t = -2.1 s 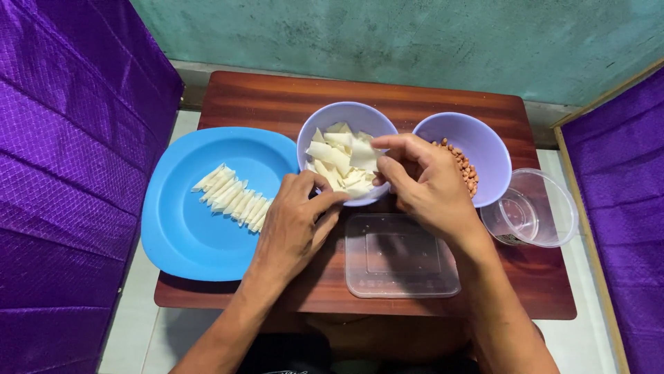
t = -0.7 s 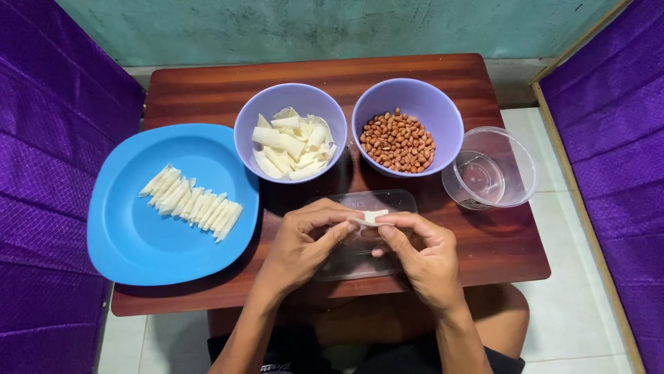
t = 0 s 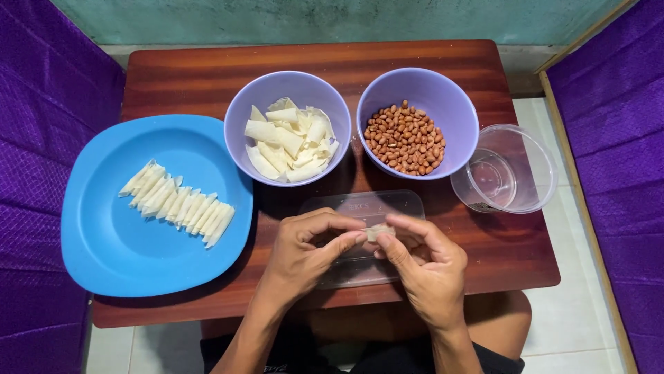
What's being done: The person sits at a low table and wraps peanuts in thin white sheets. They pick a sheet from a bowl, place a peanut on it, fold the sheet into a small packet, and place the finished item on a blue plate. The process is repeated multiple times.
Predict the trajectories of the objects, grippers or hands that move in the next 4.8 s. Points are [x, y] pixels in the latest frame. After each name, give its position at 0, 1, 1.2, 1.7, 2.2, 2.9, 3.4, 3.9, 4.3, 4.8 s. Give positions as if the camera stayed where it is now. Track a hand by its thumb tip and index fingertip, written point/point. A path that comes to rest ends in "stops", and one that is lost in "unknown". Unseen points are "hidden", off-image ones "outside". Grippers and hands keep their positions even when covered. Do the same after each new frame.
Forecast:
thin white wrapper sheet: [378, 233] [375, 229] [379, 222] [370, 243] [364, 237] [366, 235] [355, 238] [364, 233] stops
left hand: [362, 236]/[366, 227] [366, 254]/[364, 211] [358, 236]/[364, 231] [345, 224]/[351, 213] [348, 226]/[350, 206] [360, 236]/[347, 217] [354, 236]/[322, 217] [351, 232]/[330, 222] [357, 241]/[349, 241] [385, 179]/[391, 176]
right hand: [380, 242]/[386, 219] [391, 233]/[401, 218] [395, 236]/[393, 217] [378, 236]/[373, 215] [377, 238]/[378, 223] [381, 210]/[370, 188] [366, 223]/[349, 190] [380, 241]/[378, 233] [379, 244]/[374, 233] [449, 148]/[431, 133]

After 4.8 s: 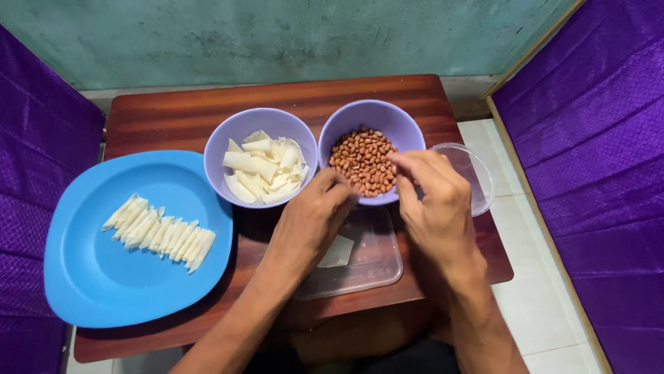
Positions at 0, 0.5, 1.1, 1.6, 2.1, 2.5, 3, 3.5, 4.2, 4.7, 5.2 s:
left hand: [350, 202]/[356, 199] [352, 215]/[359, 216] [346, 202]/[357, 183] [335, 272]/[333, 263] [335, 274]/[333, 264] [336, 270]/[335, 262] [334, 270]/[333, 261] [335, 264]/[333, 255] [334, 258]/[332, 256] [333, 255]/[329, 254] [331, 252]/[328, 252]
right hand: [402, 170]/[385, 158] [371, 184]/[371, 185] [376, 222]/[369, 208] [345, 270]/[340, 260] [344, 270]/[341, 259] [344, 273]/[340, 264] [341, 267]/[340, 259] [340, 263]/[338, 256] [341, 255]/[339, 256] stops

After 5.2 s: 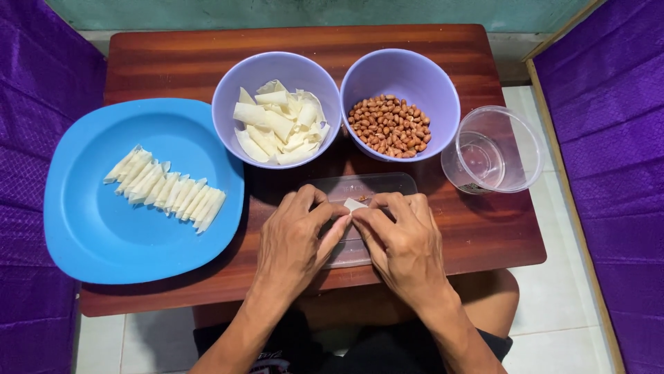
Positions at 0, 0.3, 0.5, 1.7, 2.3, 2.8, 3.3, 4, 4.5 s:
thin white wrapper sheet: [354, 207] [352, 204] [350, 206] [338, 223] [332, 228] [333, 239] [336, 235] [331, 232] [264, 239]
left hand: [346, 219]/[344, 218] [345, 218]/[344, 216] [344, 220]/[342, 214] [335, 230]/[335, 225] [341, 237]/[329, 235] [344, 250]/[349, 226] [318, 227]/[320, 222] [340, 243]/[341, 231] [242, 255]/[233, 227]
right hand: [357, 218]/[356, 219] [354, 217]/[354, 216] [353, 217]/[352, 216] [352, 234]/[340, 222] [347, 240]/[332, 229] [344, 247]/[328, 239] [344, 239]/[335, 240] [341, 238]/[333, 234] [273, 243]/[267, 241]

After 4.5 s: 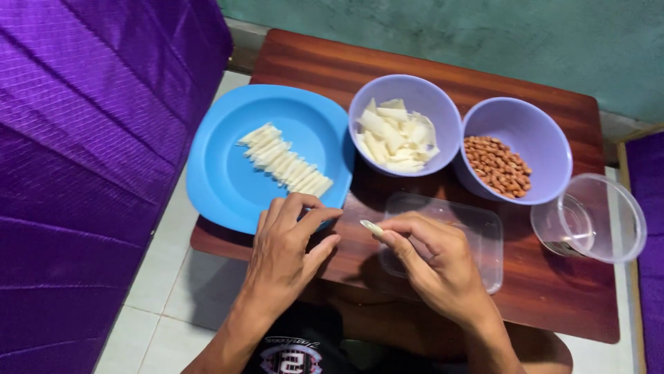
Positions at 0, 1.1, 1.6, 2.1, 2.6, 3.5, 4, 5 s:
thin white wrapper sheet: [375, 230] [257, 134] [260, 133] hidden hidden hidden hidden hidden
torn white wrapper sheet: hidden hidden hidden hidden hidden hidden [411, 118] [419, 147]
left hand: [335, 239]/[338, 212] [247, 139]/[248, 133] [251, 136]/[252, 133] [315, 138]/[321, 135] [371, 146]/[378, 136] [385, 151]/[384, 146] [388, 128]/[377, 136] [430, 150]/[425, 115]
right hand: [384, 236]/[375, 233] [266, 124]/[275, 133] [274, 123]/[277, 130] [355, 129]/[337, 108] [421, 131]/[412, 133] [426, 129]/[410, 89] [419, 125]/[409, 101] [435, 142]/[422, 128]

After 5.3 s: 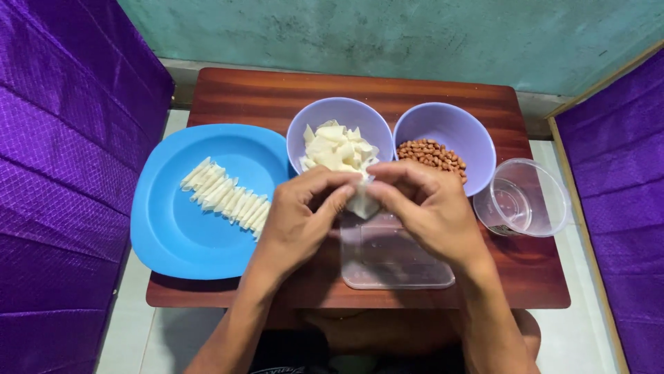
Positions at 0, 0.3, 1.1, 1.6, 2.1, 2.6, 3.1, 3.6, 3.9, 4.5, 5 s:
torn white wrapper sheet: [362, 198] [399, 241] [397, 243] [387, 253] [387, 251] [388, 252] [394, 249] [394, 249] [394, 249] [394, 249] [387, 251]
thin white wrapper sheet: hidden hidden hidden hidden hidden hidden hidden hidden [328, 146] [399, 230] [378, 200]
left hand: [355, 186]/[365, 175] [390, 230]/[396, 220] [392, 238]/[395, 224] [387, 235]/[389, 232] [372, 236]/[376, 229] [378, 249]/[381, 244] [355, 204]/[362, 195] [295, 170]/[301, 156] [299, 171]/[307, 158] [409, 224]/[413, 218] [372, 206]/[373, 200]
right hand: [372, 189]/[362, 169] [404, 227]/[399, 214] [406, 235]/[404, 221] [396, 239]/[397, 221] [407, 234]/[404, 223] [401, 254]/[397, 246] [397, 222]/[394, 207] [338, 156]/[335, 144] [339, 156]/[330, 133] [407, 233]/[404, 197] [396, 247]/[396, 241]

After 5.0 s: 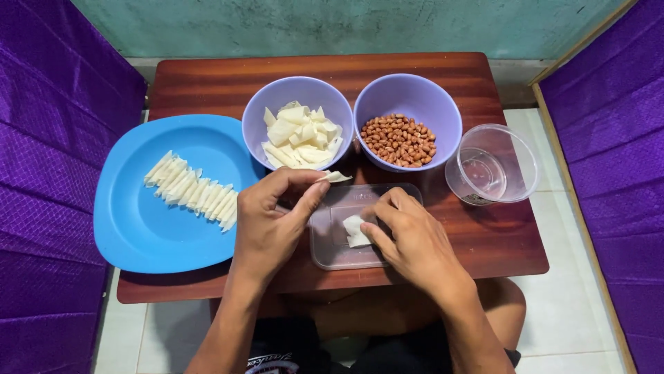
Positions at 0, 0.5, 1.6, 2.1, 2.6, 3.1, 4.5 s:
torn white wrapper sheet: [357, 232] [380, 224] [369, 240] [368, 236] [370, 235] [370, 235] hidden
thin white wrapper sheet: [334, 178] [343, 207] [365, 219] [369, 217] [369, 217] [373, 217] [367, 215]
left hand: [329, 184]/[330, 179] [334, 213]/[340, 202] [340, 219]/[340, 213] [361, 222]/[360, 210] [361, 214]/[359, 213] [378, 170]/[390, 160] [361, 239]/[362, 237]
right hand: [366, 227]/[366, 221] [388, 233]/[385, 214] [374, 230]/[372, 222] [378, 229]/[374, 222] [382, 226]/[381, 216] [393, 155]/[392, 154] [374, 235]/[366, 234]

